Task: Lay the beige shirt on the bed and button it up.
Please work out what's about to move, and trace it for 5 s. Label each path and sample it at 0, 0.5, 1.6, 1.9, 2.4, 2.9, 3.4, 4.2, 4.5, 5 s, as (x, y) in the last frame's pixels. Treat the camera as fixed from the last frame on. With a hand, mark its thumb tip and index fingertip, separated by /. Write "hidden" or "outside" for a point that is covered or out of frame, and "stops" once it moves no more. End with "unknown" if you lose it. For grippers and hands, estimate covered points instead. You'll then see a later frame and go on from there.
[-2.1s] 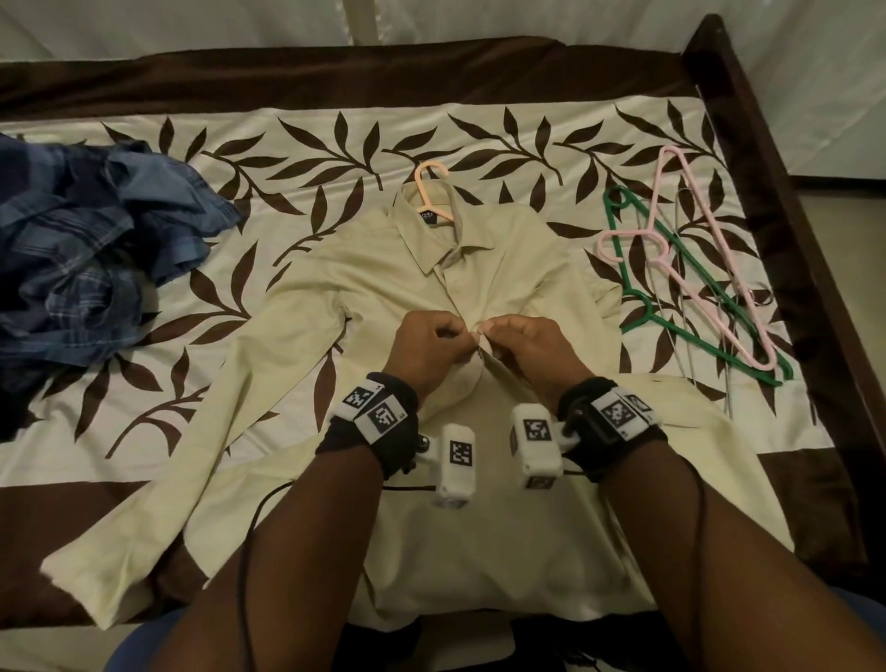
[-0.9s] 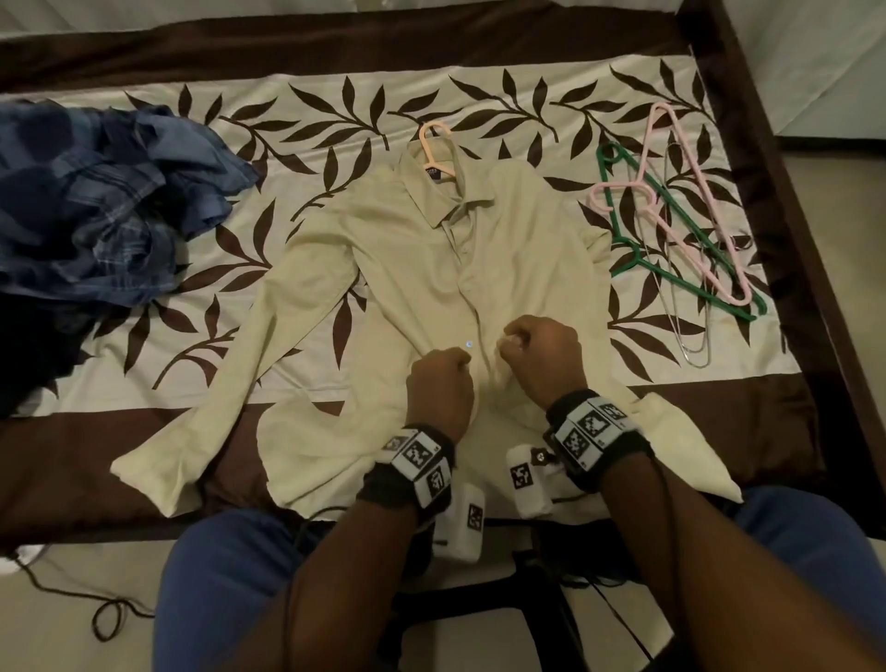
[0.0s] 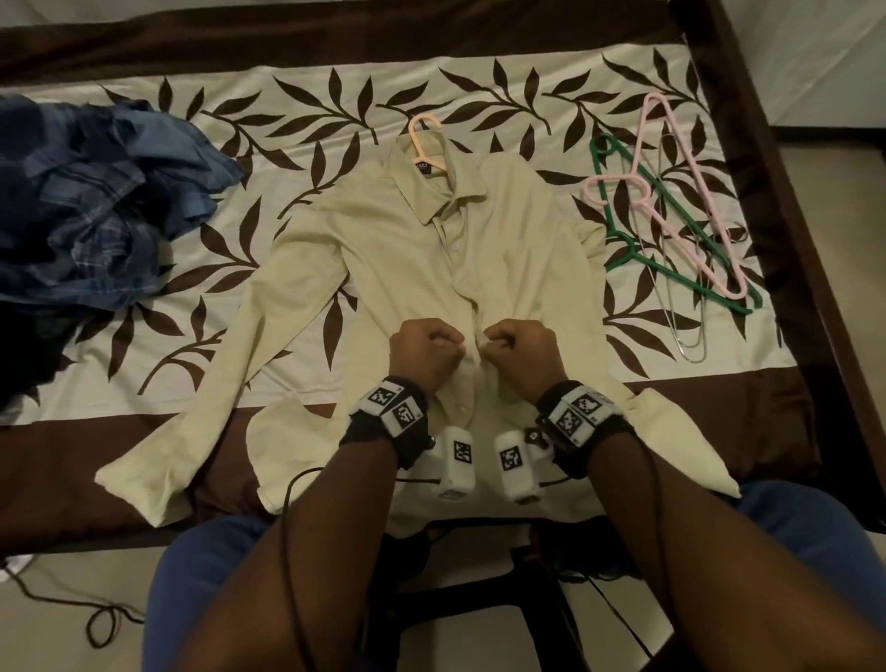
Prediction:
beige long-sleeved shirt: (465, 308) (467, 306) (470, 308) (472, 307) (474, 309) (473, 302) (475, 307) (472, 335) (474, 338) (471, 353)
left hand: (461, 351)/(465, 347) (464, 339)/(467, 333) (469, 335)/(473, 330) (459, 332)/(471, 326) (479, 326)/(478, 332) (485, 327)/(477, 329) (482, 337)/(471, 332) (457, 416)/(459, 405) (468, 413)/(471, 421) (470, 400)/(468, 405)
right hand: (488, 346)/(484, 345) (481, 333)/(480, 332) (478, 335)/(481, 330) (476, 334)/(487, 331) (481, 338)/(489, 332) (488, 333)/(486, 326) (490, 324)/(486, 330) (510, 412)/(511, 402) (506, 411)/(509, 409) (503, 395)/(504, 398)

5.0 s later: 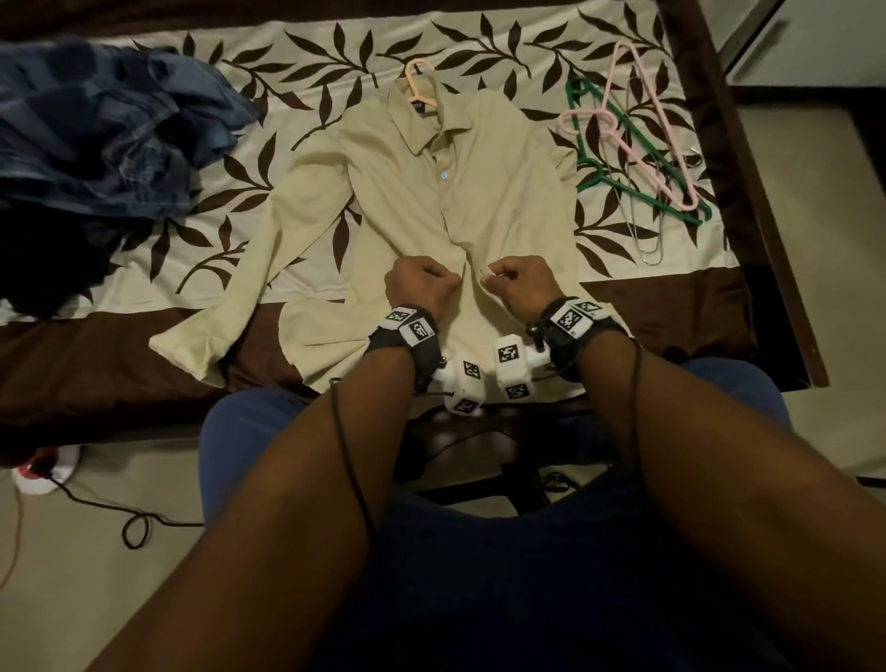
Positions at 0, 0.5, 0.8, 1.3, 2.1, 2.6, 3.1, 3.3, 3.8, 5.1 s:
beige long-sleeved shirt: (457, 238) (461, 237) (461, 235) (457, 234) (457, 232) (458, 227) stops
left hand: (456, 277)/(454, 282) (470, 290)/(468, 295) (467, 280)/(467, 289) (470, 275)/(469, 286) (464, 272)/(463, 271) (459, 271)/(465, 254) (458, 256)/(468, 241) (470, 260)/(479, 254) (471, 258)/(469, 252) (465, 277)/(465, 275)
right hand: (484, 275)/(485, 281) (493, 268)/(495, 269) (475, 269)/(477, 269) (476, 270)/(475, 264) (471, 279)/(474, 272) (469, 276)/(474, 272) (474, 271)/(473, 264) (478, 266)/(480, 261) (479, 263)/(477, 255) (479, 268)/(474, 265)

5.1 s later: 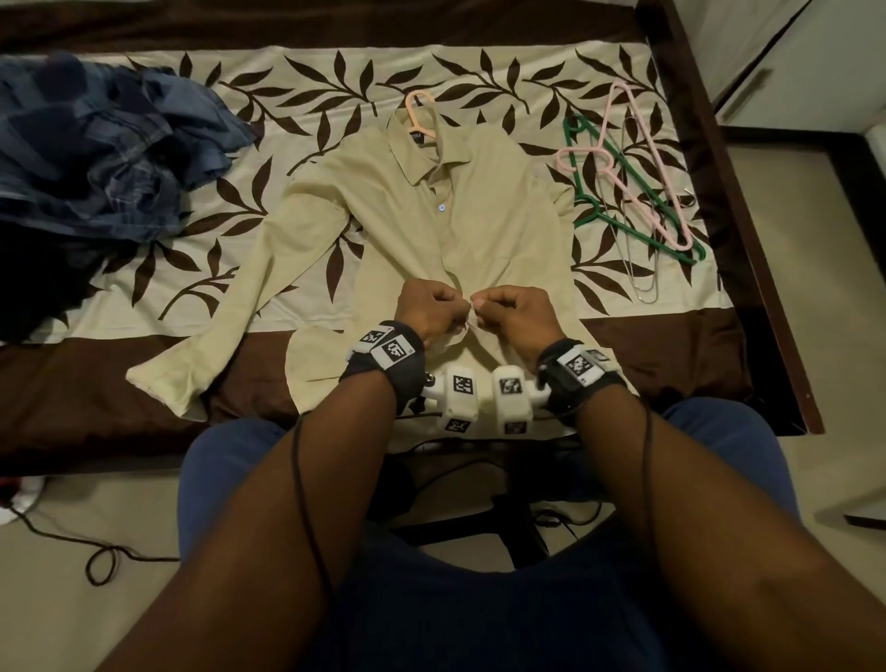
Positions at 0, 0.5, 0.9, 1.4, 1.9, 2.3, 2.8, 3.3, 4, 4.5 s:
beige long-sleeved shirt: (455, 260) (454, 269) (451, 276) (454, 287) (459, 295) (461, 297) (461, 297) (458, 297) (457, 292) (456, 288)
left hand: (463, 315)/(464, 313) (428, 380)/(426, 361) (429, 362)/(429, 362) (461, 387)/(464, 377) (473, 375)/(475, 371) (472, 372)/(471, 363) (475, 374)/(479, 367) (470, 354)/(472, 358) (469, 370)/(470, 373) (478, 358)/(475, 361)
right hand: (478, 306)/(472, 302) (495, 370)/(494, 362) (495, 372)/(500, 370) (486, 367)/(487, 372) (496, 356)/(504, 343) (484, 365)/(489, 345) (488, 368)/(490, 349) (480, 374)/(483, 357) (474, 374)/(479, 361) (477, 362)/(479, 348)

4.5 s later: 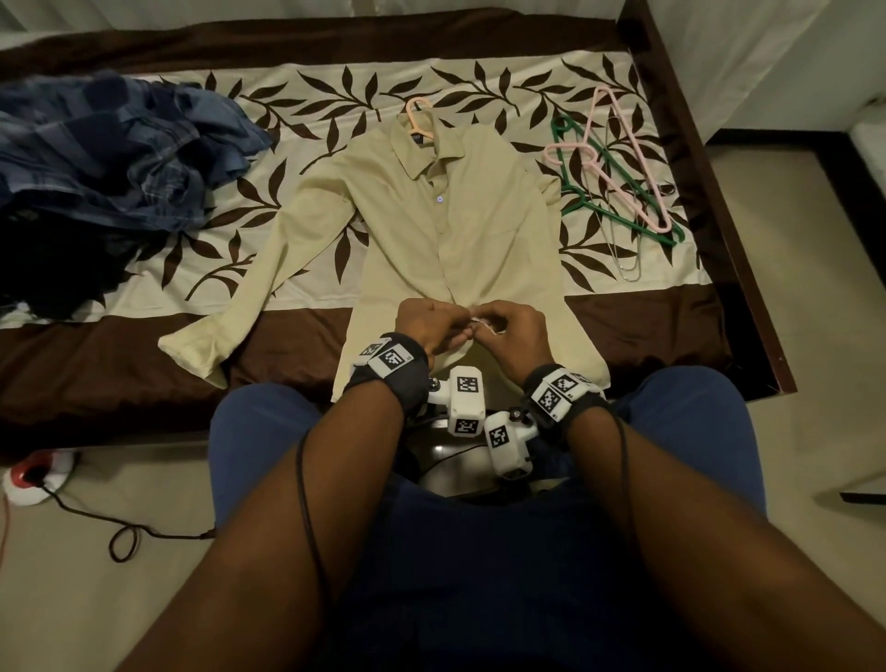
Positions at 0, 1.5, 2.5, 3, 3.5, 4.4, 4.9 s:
left hand: (469, 320)/(466, 322) (397, 340)/(389, 338) (490, 352)/(482, 349) (475, 344)/(473, 340) (479, 340)/(481, 338) (462, 328)/(474, 333) (479, 319)/(475, 337)
right hand: (469, 326)/(471, 314) (502, 348)/(514, 354) (489, 336)/(504, 331) (487, 337)/(492, 318) (478, 337)/(488, 321) (476, 342)/(483, 328) (475, 345)/(476, 333)

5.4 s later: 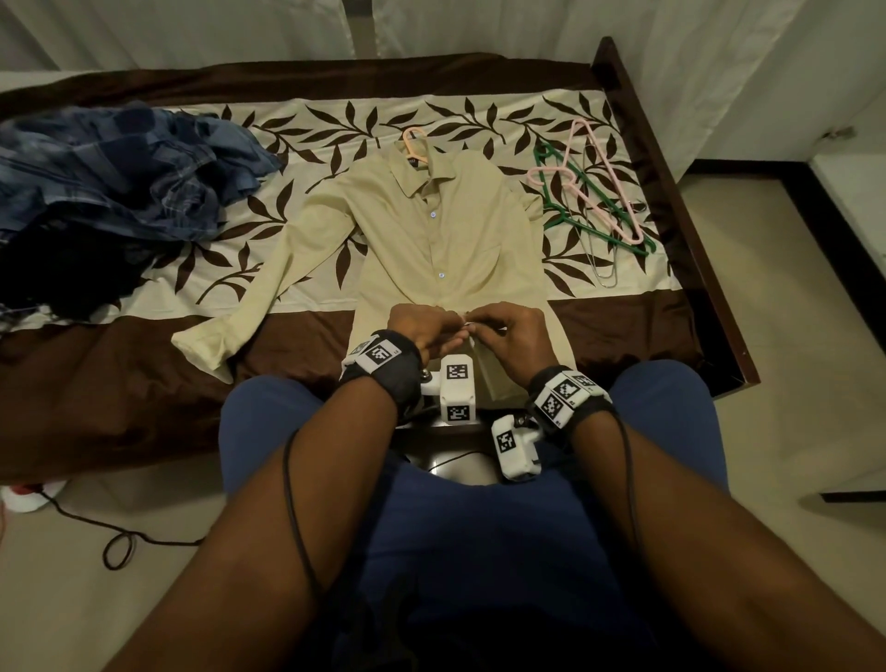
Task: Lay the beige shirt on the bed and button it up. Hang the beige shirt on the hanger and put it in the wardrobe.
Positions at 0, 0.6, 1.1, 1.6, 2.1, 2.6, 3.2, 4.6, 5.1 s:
beige long-sleeved shirt: (442, 272) (442, 271) (441, 271) (441, 268) (440, 267) (436, 265) (438, 262) outside hidden
peach plastic hanger: (413, 154) (413, 154) (413, 154) (413, 154) (413, 154) (413, 154) (410, 152) outside hidden
left hand: (462, 326)/(463, 325) (473, 316)/(467, 318) (470, 328)/(459, 321) (471, 331)/(461, 320) (418, 380)/(421, 379) (351, 207)/(335, 204) (352, 204)/(343, 179) outside outside
right hand: (472, 325)/(469, 318) (474, 324)/(480, 319) (474, 322)/(476, 314) (473, 324)/(472, 323) (467, 342)/(464, 338) (467, 204)/(465, 202) (413, 145)/(417, 128) outside unknown

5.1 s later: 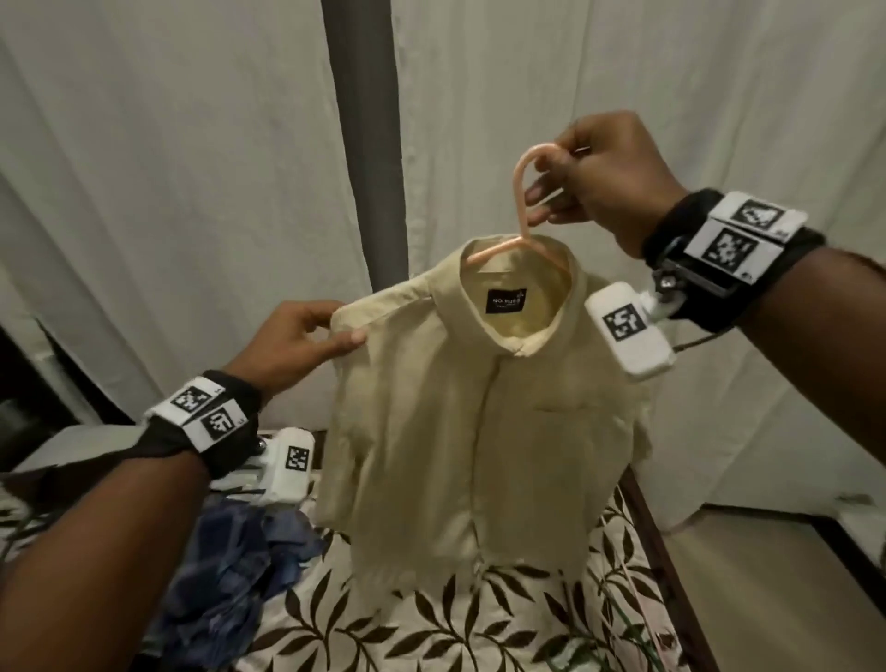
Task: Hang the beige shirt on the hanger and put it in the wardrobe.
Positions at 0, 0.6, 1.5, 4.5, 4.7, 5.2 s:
beige long-sleeved shirt: (482, 436) (539, 217) (573, 247) (386, 164) (441, 208) outside
peach plastic hanger: (525, 237) outside outside outside outside outside
left hand: (375, 338)/(371, 324) outside/(367, 27) outside outside outside outside
right hand: (548, 154)/(541, 172) outside outside (349, 474)/(348, 473) outside outside

